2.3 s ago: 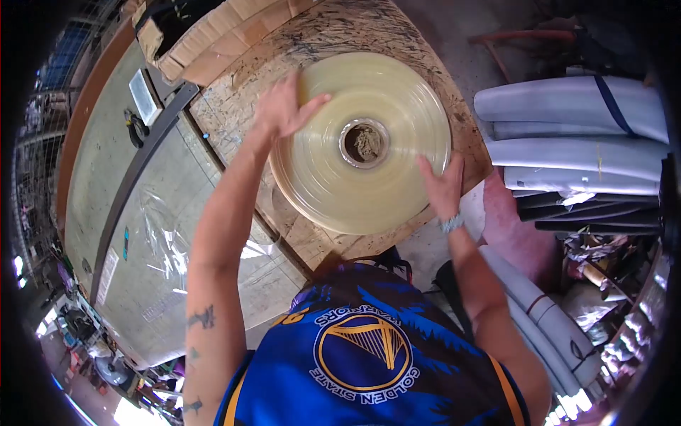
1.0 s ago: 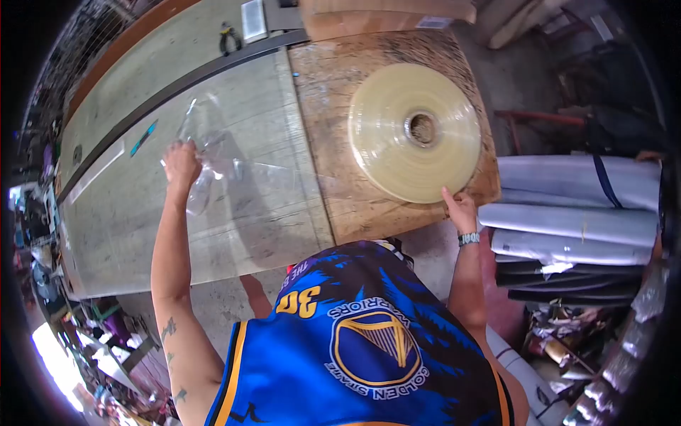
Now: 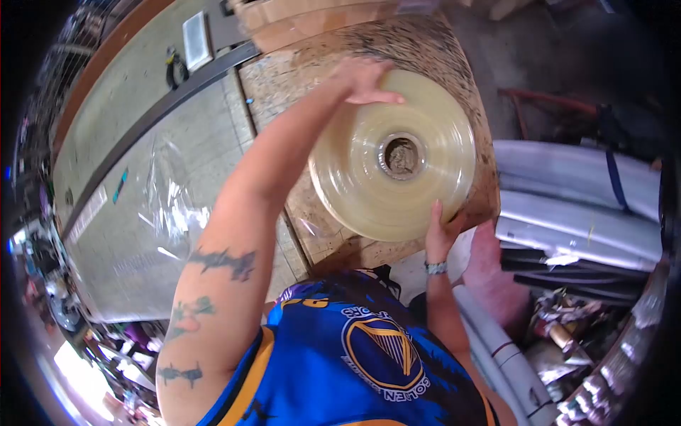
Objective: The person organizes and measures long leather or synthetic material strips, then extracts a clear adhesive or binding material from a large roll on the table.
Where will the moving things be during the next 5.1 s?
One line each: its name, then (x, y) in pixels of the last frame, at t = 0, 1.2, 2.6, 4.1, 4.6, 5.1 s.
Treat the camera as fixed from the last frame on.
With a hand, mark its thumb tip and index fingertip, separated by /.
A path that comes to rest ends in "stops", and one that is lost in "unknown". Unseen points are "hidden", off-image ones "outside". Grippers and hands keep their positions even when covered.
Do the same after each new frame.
left hand: (403, 104)/(385, 64) (171, 224)/(162, 207) (345, 155)/(317, 126) (334, 185)/(304, 177) (359, 120)/(330, 93) (335, 178)/(319, 127)
right hand: (435, 203)/(448, 202) (431, 202)/(445, 205) (435, 203)/(445, 205) (452, 139)/(473, 120) (447, 182)/(461, 179) (429, 204)/(443, 203)

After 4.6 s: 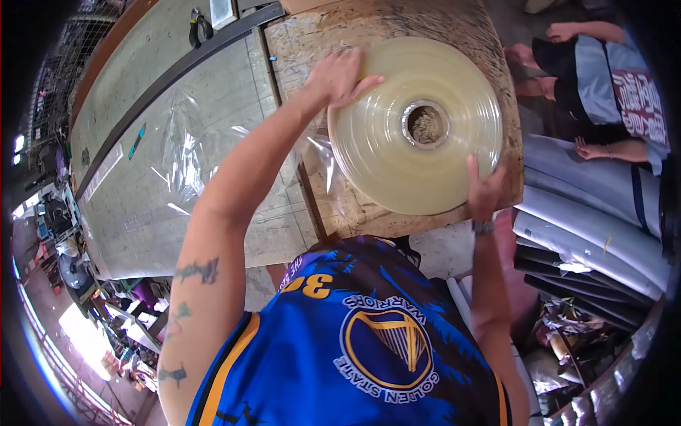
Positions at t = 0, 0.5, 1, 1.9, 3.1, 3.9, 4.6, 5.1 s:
loose strip of clear plastic film: (186, 158) (186, 158) (187, 177) (194, 163) (189, 179) (196, 172) (192, 159) (192, 159)
left hand: (383, 81)/(356, 54) (354, 137)/(341, 84) (180, 170)/(180, 162) (379, 115)/(331, 103) (328, 208)/(320, 195) (176, 128)/(171, 126) (370, 86)/(341, 76) (438, 60)/(423, 25)
right hand: (471, 157)/(486, 158) (451, 178)/(465, 180) (449, 175)/(465, 175) (475, 91)/(495, 84) (458, 170)/(473, 187) (460, 174)/(475, 182) (481, 108)/(491, 107) (461, 179)/(469, 180)

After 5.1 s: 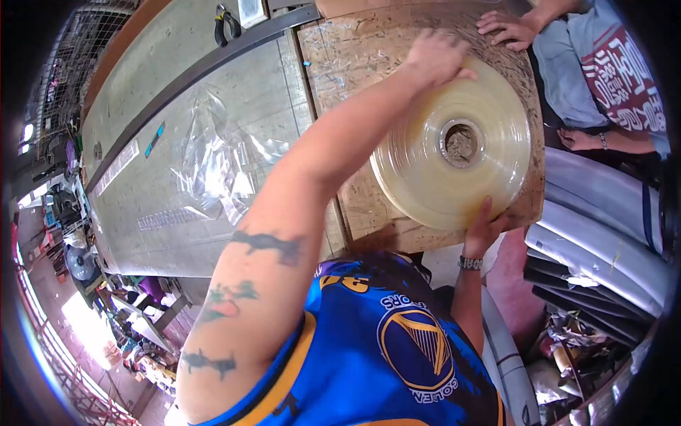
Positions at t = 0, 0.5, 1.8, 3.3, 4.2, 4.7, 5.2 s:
loose strip of clear plastic film: (216, 160) (207, 176) (232, 175) (215, 176) (220, 168) stops
left hand: (476, 80)/(463, 42) (350, 185)/(345, 176) (403, 111)/(372, 112) (198, 148)/(191, 148) (320, 177)/(294, 147) (418, 102)/(383, 87) (483, 71)/(475, 41)
right hand: (489, 198)/(495, 199) (489, 195)/(495, 199) (507, 124)/(524, 115) (481, 197)/(496, 199) (511, 189)/(533, 189) (506, 142)/(533, 135) (477, 195)/(495, 195)

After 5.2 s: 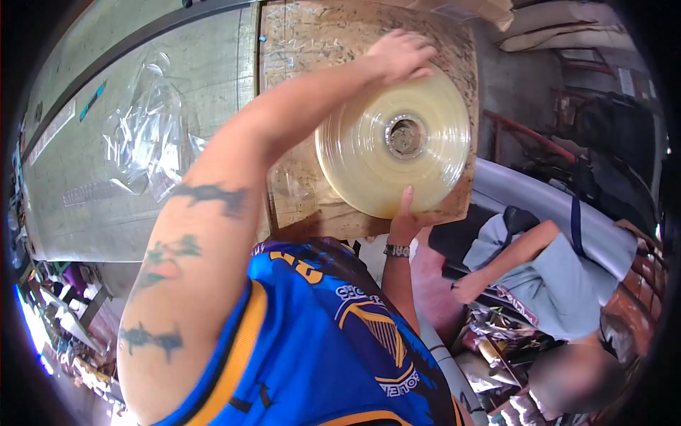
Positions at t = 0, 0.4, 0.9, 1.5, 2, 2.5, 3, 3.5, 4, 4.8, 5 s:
loose strip of clear plastic film: (149, 133) (154, 139) (162, 140) (163, 134) (148, 134) (148, 134) (148, 140) (124, 143) (162, 125) (149, 135) (149, 135)
left hand: (434, 75)/(432, 48) (294, 198)/(293, 179) (141, 164)/(130, 157) (124, 117)/(115, 106) (354, 107)/(322, 99) (420, 80)/(420, 50) (301, 208)/(298, 188) (160, 150)/(156, 146) (112, 136)/(112, 130) (341, 113)/(306, 106) (351, 104)/(316, 96)
right hand: (406, 188)/(423, 190) (408, 187)/(419, 190) (406, 191)/(422, 194) (469, 166)/(490, 173) (449, 139)/(466, 135) (403, 185)/(417, 192) (353, 232)/(380, 217) (314, 223)/(319, 218) (275, 223)/(280, 210) (448, 123)/(467, 112) (446, 130)/(462, 123)

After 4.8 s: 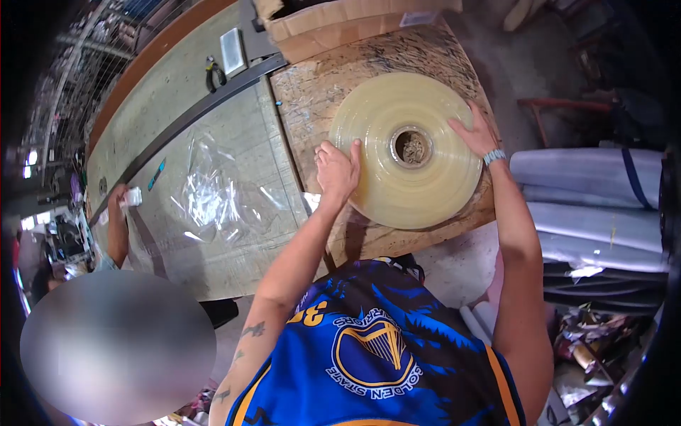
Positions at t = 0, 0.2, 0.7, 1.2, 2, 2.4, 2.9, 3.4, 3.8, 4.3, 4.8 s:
large roll of clear plastic film: (408, 149) (409, 149) (407, 153) (412, 147) (421, 144) (409, 148) (410, 149) (409, 147) (409, 149) (419, 145) (362, 159)
left hand: (353, 142)/(327, 145) (360, 132)/(331, 135) (416, 89)/(410, 67) (339, 226)/(326, 203) (209, 201)/(200, 191) (233, 213)/(232, 208) (308, 154)/(286, 143) (380, 113)/(356, 88) (412, 87)/(404, 57) (305, 209)/(298, 202) (184, 198)/(179, 196)
right hand: (452, 118)/(469, 101) (455, 126)/(471, 114) (437, 189)/(455, 190) (437, 194)/(451, 193) (437, 204)/(441, 204) (416, 223)/(419, 227) (454, 128)/(472, 111) (454, 163)/(472, 158) (429, 194)/(449, 193) (436, 195)/(448, 190) (346, 219)/(368, 196)

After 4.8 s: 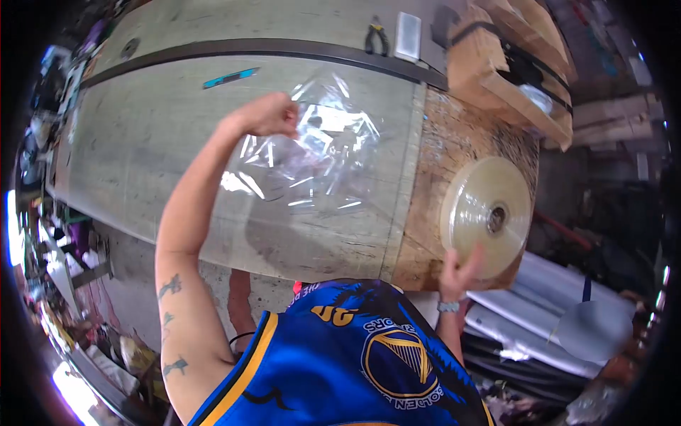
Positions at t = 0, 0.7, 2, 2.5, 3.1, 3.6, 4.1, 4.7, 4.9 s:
left hand: (293, 137)/(285, 129) (332, 114)/(327, 100) (479, 210)/(478, 179) (353, 175)/(331, 168) (276, 110)/(272, 99) (476, 205)/(454, 186) (501, 178)/(495, 154) (441, 199)/(445, 175) (421, 199)/(420, 196)
right hand: (449, 252)/(476, 244) (524, 228)/(536, 228) (483, 260)/(483, 261) (480, 265)/(476, 271) (487, 283)/(494, 282) (521, 222)/(530, 217) (501, 255)/(506, 255) (480, 264)/(484, 269) (482, 261)/(479, 265)

